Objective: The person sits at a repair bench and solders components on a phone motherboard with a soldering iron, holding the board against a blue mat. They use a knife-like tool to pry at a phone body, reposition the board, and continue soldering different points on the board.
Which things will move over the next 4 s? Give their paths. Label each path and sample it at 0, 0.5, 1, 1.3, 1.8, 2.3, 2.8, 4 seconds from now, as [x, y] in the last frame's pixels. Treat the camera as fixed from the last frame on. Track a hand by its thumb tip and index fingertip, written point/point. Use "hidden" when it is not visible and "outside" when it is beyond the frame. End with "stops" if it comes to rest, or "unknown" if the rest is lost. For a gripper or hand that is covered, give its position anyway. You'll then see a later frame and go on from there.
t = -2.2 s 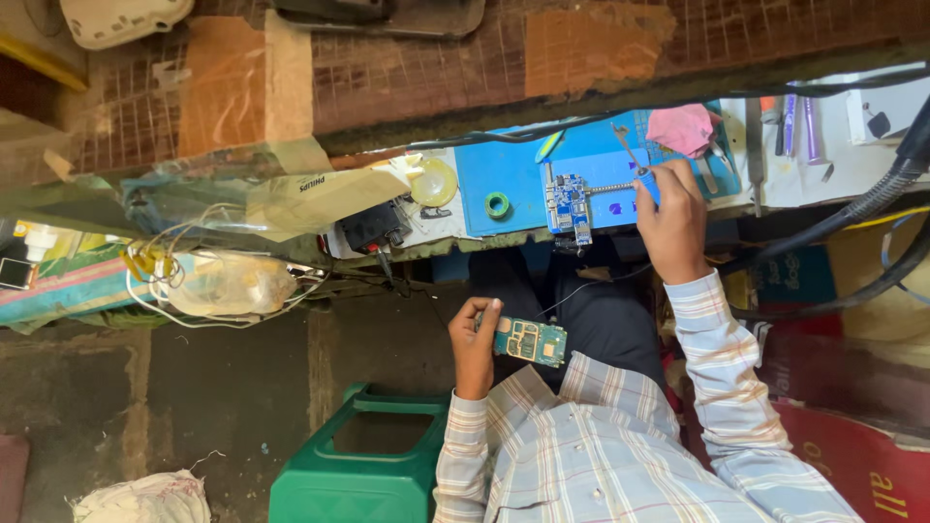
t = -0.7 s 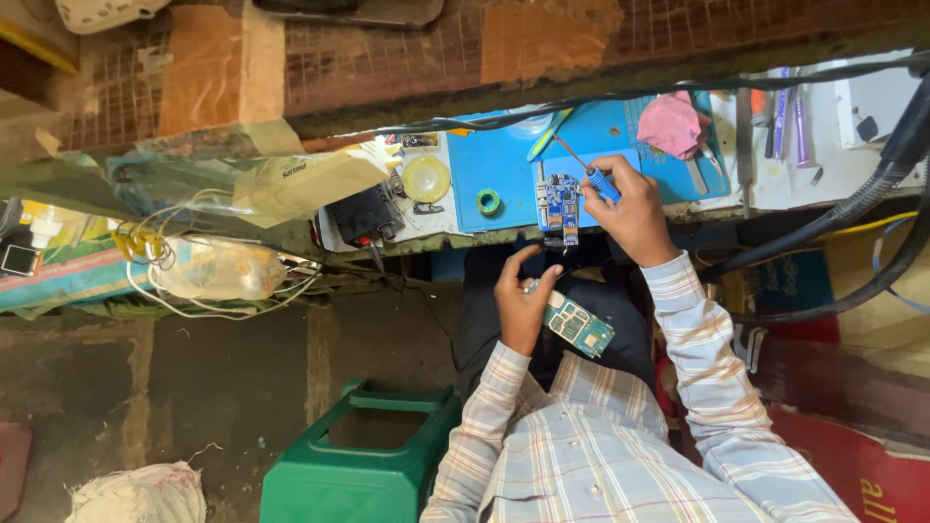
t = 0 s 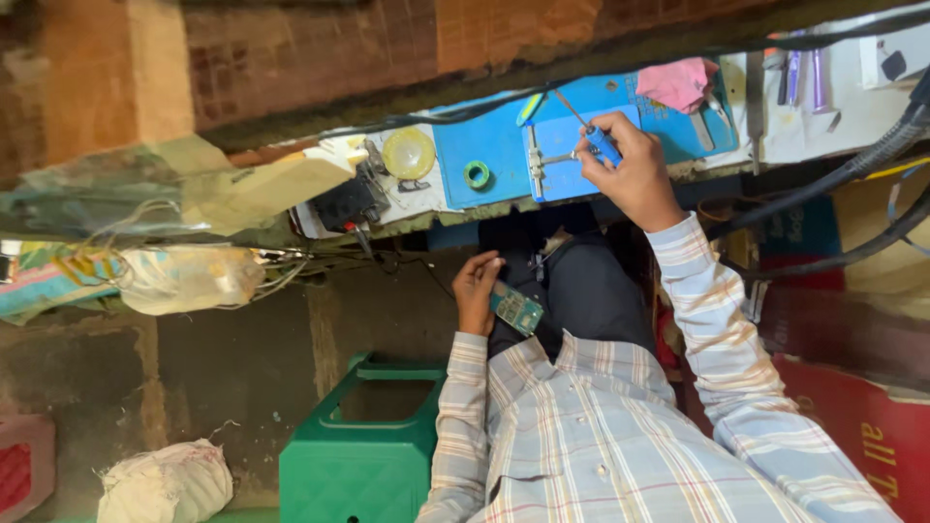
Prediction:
green phone motherboard: [513, 307] [535, 300] [544, 310] [542, 309] [540, 322] [591, 201] [599, 264] [551, 231]
blue-handled soldering iron: [602, 144] [602, 139] [607, 137] [607, 135] [607, 137] [718, 226] [693, 270] [634, 252]
blue circuit board with round speaker: hidden hidden hidden [532, 245] [516, 252] [596, 108] stops
blue circuit board holder with spring clamp: [573, 157] [569, 154] [574, 151] [575, 151] [574, 151] [600, 149] stops
left hand: [499, 256]/[498, 246] [552, 252]/[532, 238] [545, 260]/[528, 257] [526, 262]/[520, 258] [509, 281]/[497, 273] [582, 129]/[563, 131] [552, 209]/[537, 194] [528, 252]/[528, 241]
right hand: [580, 153]/[588, 133] [580, 147]/[588, 131] [585, 149]/[592, 130] [583, 147]/[591, 127] [584, 147]/[594, 132] [670, 205]/[694, 200] [669, 263]/[675, 255] [630, 244]/[617, 236]

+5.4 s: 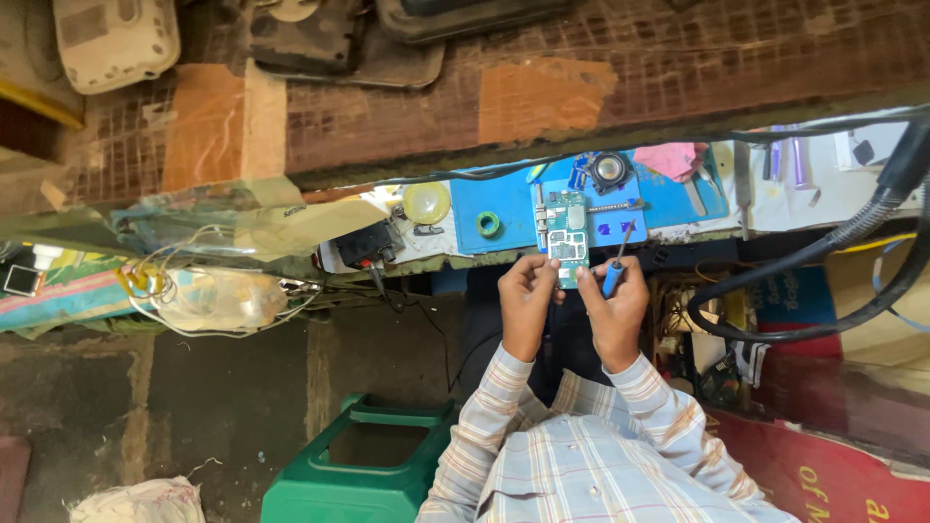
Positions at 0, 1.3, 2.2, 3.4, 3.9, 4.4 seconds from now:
blue-handled soldering iron: [613, 275] [619, 218] [600, 212] [603, 212] [654, 211] [660, 236]
right hand: [581, 269]/[601, 273] [598, 215]/[613, 202] [583, 216]/[596, 198] [581, 217]/[594, 200] [629, 205]/[638, 196] [651, 241]/[660, 224]

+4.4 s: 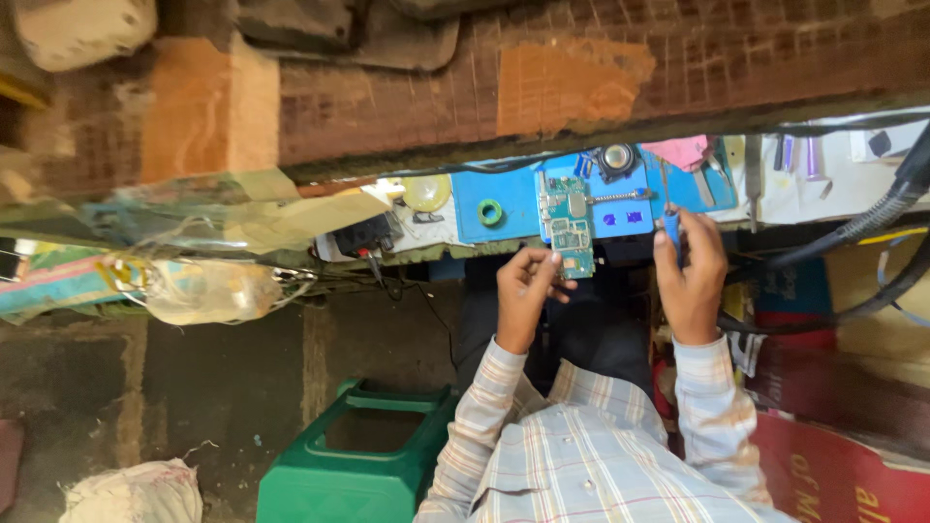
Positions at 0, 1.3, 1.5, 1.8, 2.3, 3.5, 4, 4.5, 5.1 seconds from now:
blue-handled soldering iron: [671, 227] [648, 330] [641, 323] [641, 322] [638, 318] [635, 323] [633, 321] [639, 323] [644, 321]
left hand: [554, 257]/[558, 260] [550, 255]/[549, 250] [555, 255]/[554, 249] [549, 269]/[556, 265] [567, 287]/[573, 285] stops
right hand: [662, 232]/[672, 214] [642, 334]/[646, 317] [634, 326]/[636, 309] [635, 324]/[634, 307] [634, 324]/[634, 305] [629, 328]/[626, 312] [629, 326]/[626, 310] [637, 330]/[634, 313] [638, 328]/[641, 310]

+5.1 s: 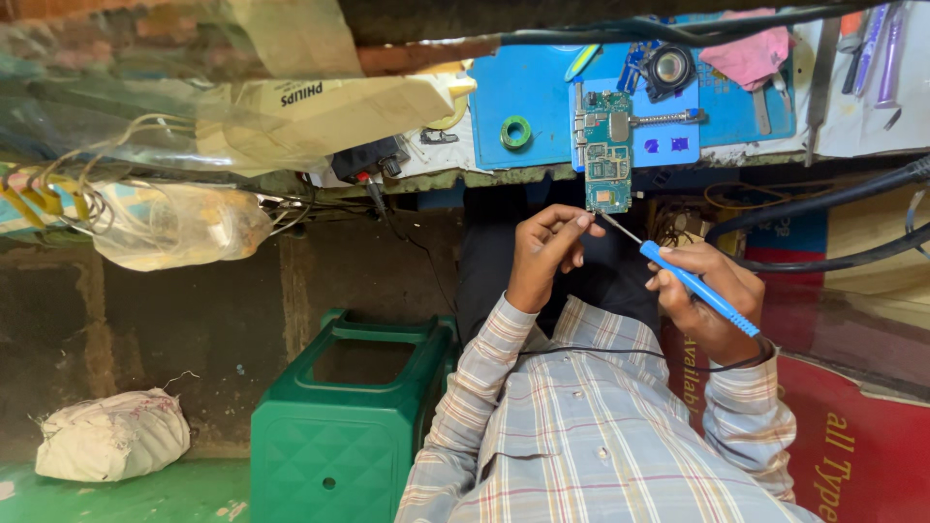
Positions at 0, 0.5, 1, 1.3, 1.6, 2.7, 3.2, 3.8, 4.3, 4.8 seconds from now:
blue-handled soldering iron: [668, 264] [673, 262] [709, 278] [688, 265] [647, 244] [652, 174] [646, 179] [650, 177] stops
flat metal file: [822, 77] [822, 77] [822, 77] [822, 77] [822, 77] [835, 109] [707, 172] [713, 173] [750, 112] [705, 159]
left hand: [580, 219]/[589, 220] [578, 218]/[589, 220] [584, 256]/[595, 262] [650, 291]/[663, 261] [653, 255]/[663, 234] [658, 172]/[663, 168] [655, 179]/[657, 177] [659, 176]/[663, 171] [660, 174]/[669, 170] [660, 176]/[676, 177]
right hand: [662, 272]/[666, 252] [667, 268]/[666, 250] [698, 289]/[728, 263] [700, 289]/[701, 273] [641, 263]/[636, 246] [783, 167]/[779, 169] [697, 209]/[678, 223] [702, 210]/[685, 223] [730, 164]/[708, 184] [700, 199]/[680, 217]

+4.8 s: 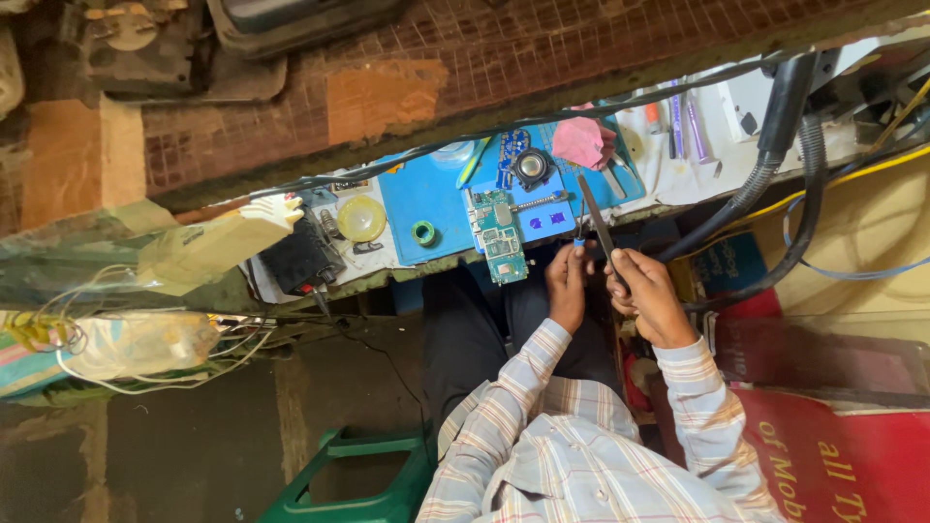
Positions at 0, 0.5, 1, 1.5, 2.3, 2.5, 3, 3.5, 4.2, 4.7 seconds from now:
flat metal file: [597, 221] [605, 214] [605, 218] [606, 173] [602, 172] [628, 201] [612, 237] [599, 223] [611, 232] [629, 174]
right hand: [618, 253]/[608, 271] [626, 250]/[615, 267] [624, 257]/[614, 273] [620, 219]/[610, 239] [618, 219]/[607, 235] [637, 243]/[623, 256] [623, 277]/[612, 284] [612, 262]/[605, 272] [625, 271]/[617, 279] [629, 219]/[622, 227]

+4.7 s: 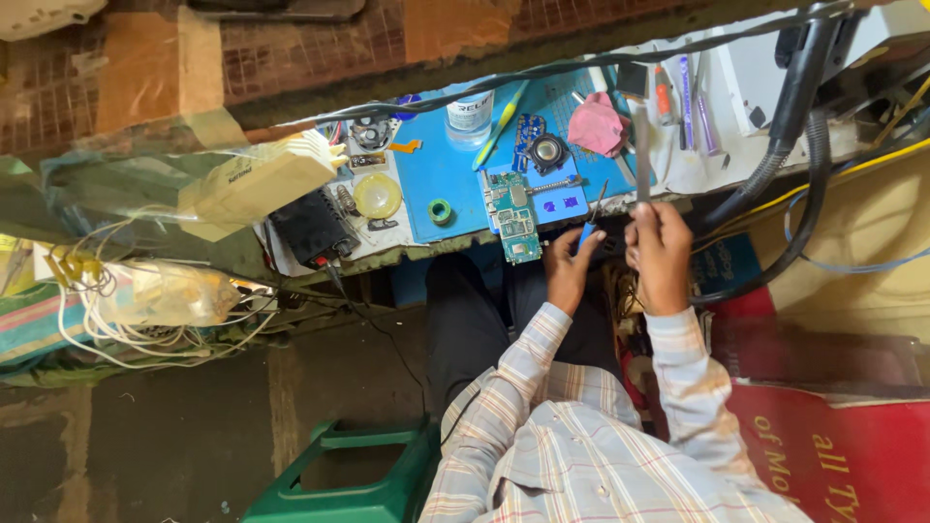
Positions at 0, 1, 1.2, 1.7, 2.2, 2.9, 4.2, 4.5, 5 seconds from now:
flat metal file: [642, 161] [610, 156] [633, 190] [610, 191] [626, 225] [630, 186] [619, 165] [626, 214] [624, 176]
right hand: [638, 208]/[631, 217] [619, 201]/[611, 212] [639, 239]/[631, 247] [624, 230]/[618, 241] [636, 262]/[624, 269] [641, 230]/[628, 241] [628, 203]/[620, 217] [636, 253]/[628, 264] [636, 217]/[627, 233]

